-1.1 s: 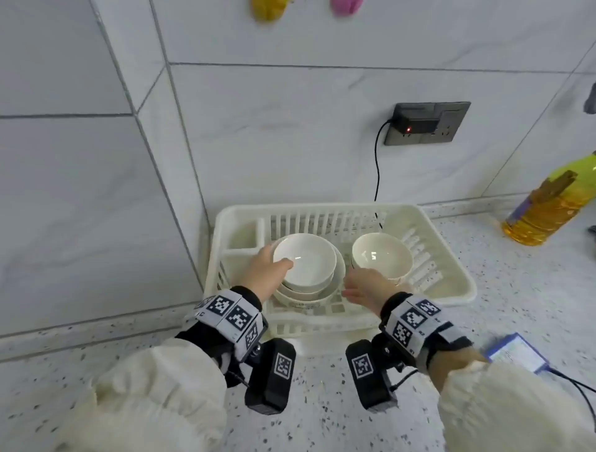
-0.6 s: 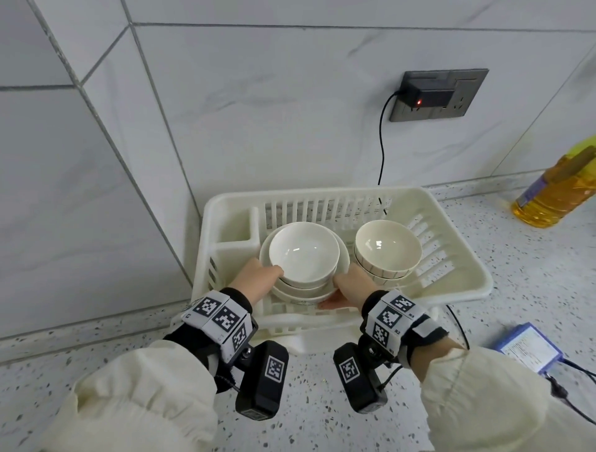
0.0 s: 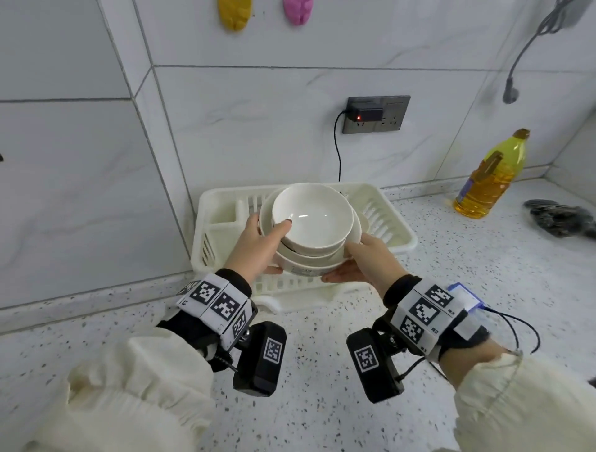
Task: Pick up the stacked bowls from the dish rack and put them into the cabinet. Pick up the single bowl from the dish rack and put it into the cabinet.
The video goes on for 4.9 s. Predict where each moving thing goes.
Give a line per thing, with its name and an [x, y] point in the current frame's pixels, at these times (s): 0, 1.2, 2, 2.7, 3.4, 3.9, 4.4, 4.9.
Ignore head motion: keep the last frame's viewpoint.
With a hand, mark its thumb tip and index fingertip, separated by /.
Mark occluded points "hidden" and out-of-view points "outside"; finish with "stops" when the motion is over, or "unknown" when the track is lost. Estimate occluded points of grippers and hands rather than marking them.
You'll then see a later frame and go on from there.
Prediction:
stack of white bowls: [311, 226] outside outside outside stops
left hand: [291, 220]/[273, 210] outside outside outside outside [365, 283]/[362, 263] [340, 230]/[327, 227] [332, 243]/[320, 232]
right hand: [348, 254]/[334, 242] outside outside outside outside [418, 279]/[402, 265] [364, 233]/[365, 233] [365, 238]/[360, 234]

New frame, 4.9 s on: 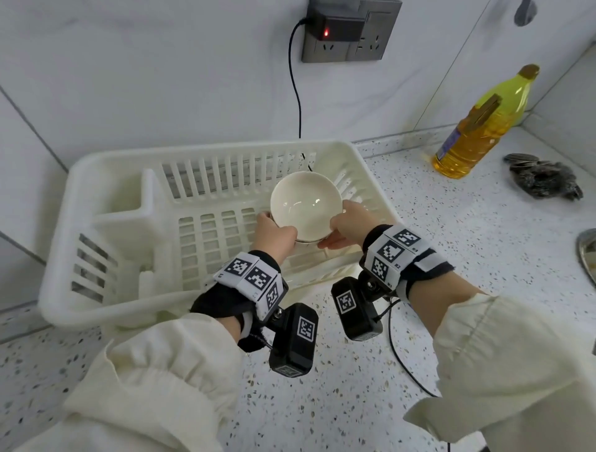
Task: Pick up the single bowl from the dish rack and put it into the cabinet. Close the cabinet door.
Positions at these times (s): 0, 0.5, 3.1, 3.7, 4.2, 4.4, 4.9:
cream bowl with dark stripes: [305, 206] [320, 225] [301, 435] outside stops
left hand: [289, 234]/[273, 215] [293, 264]/[272, 210] [288, 443]/[274, 421] outside outside outside outside
right hand: [335, 224]/[327, 214] [367, 254]/[359, 196] [308, 450]/[311, 426] outside outside outside outside

